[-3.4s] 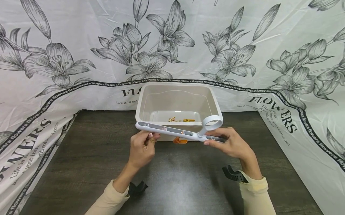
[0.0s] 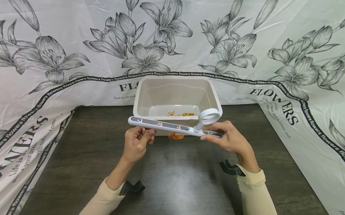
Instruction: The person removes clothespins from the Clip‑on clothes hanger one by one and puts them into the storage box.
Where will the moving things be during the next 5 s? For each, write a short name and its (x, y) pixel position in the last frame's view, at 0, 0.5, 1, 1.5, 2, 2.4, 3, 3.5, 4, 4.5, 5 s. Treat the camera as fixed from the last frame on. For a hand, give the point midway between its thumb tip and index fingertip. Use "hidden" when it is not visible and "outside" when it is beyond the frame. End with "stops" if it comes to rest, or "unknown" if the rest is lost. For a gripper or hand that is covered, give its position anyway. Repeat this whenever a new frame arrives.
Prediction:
white clip-on clothes hanger: (188, 131) (187, 131) (188, 129) (189, 127) (191, 127) (193, 128) stops
pink clothespin: (147, 130) (145, 130) (136, 126) (138, 123) (134, 121) (129, 114) (129, 99) (133, 90) (142, 87) (153, 105) hidden
orange clothespin: (176, 136) (175, 136) (176, 134) (178, 132) (180, 132) (181, 134) (182, 135) stops
left hand: (153, 131) (152, 131) (146, 123) (144, 126) (138, 126) (133, 115) (131, 102) (138, 93) (146, 91) (150, 88) (148, 83)
right hand: (200, 137) (199, 137) (200, 134) (202, 133) (204, 133) (205, 134) (206, 135) stops

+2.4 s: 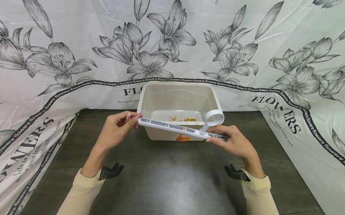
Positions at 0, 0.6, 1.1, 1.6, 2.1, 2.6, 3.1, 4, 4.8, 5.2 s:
white clip-on clothes hanger: (195, 133) (195, 133) (196, 133) (197, 133) (197, 133) (197, 134) (195, 134) (193, 135) (190, 135) (187, 135)
pink clothespin: (133, 118) (134, 103) (138, 95) (146, 92) (156, 109) hidden hidden hidden hidden hidden
left hand: (137, 118) (135, 106) (142, 97) (150, 96) (154, 92) (152, 88) (147, 94) (146, 119) (168, 138) (176, 141)

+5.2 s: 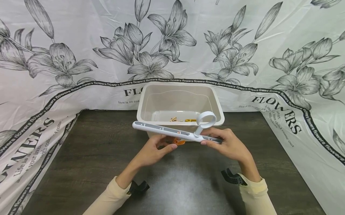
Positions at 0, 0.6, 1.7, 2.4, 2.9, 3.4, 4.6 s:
orange clothespin: (178, 142) (175, 142) (169, 140) (161, 137) (161, 135) (161, 134) (147, 127)
left hand: (176, 141) (176, 144) (172, 140) (164, 134) (164, 134) (163, 135) (150, 128)

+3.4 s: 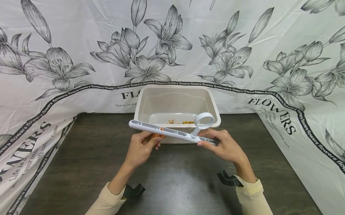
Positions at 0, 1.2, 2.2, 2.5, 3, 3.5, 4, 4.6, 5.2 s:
white clip-on clothes hanger: (185, 136) (190, 134) (193, 135) (193, 136) (193, 136) (192, 136) (189, 138) (184, 145) (179, 154)
orange clothespin: (158, 136) (144, 129) (140, 105) (143, 102) (149, 97) hidden hidden hidden hidden
left hand: (160, 137) (147, 130) (142, 108) (146, 103) (152, 98) (150, 97) (149, 108) (152, 141) (147, 157)
right hand: (198, 143) (203, 142) (205, 142) (205, 142) (205, 142) (204, 143) (202, 144) (198, 150) (195, 158)

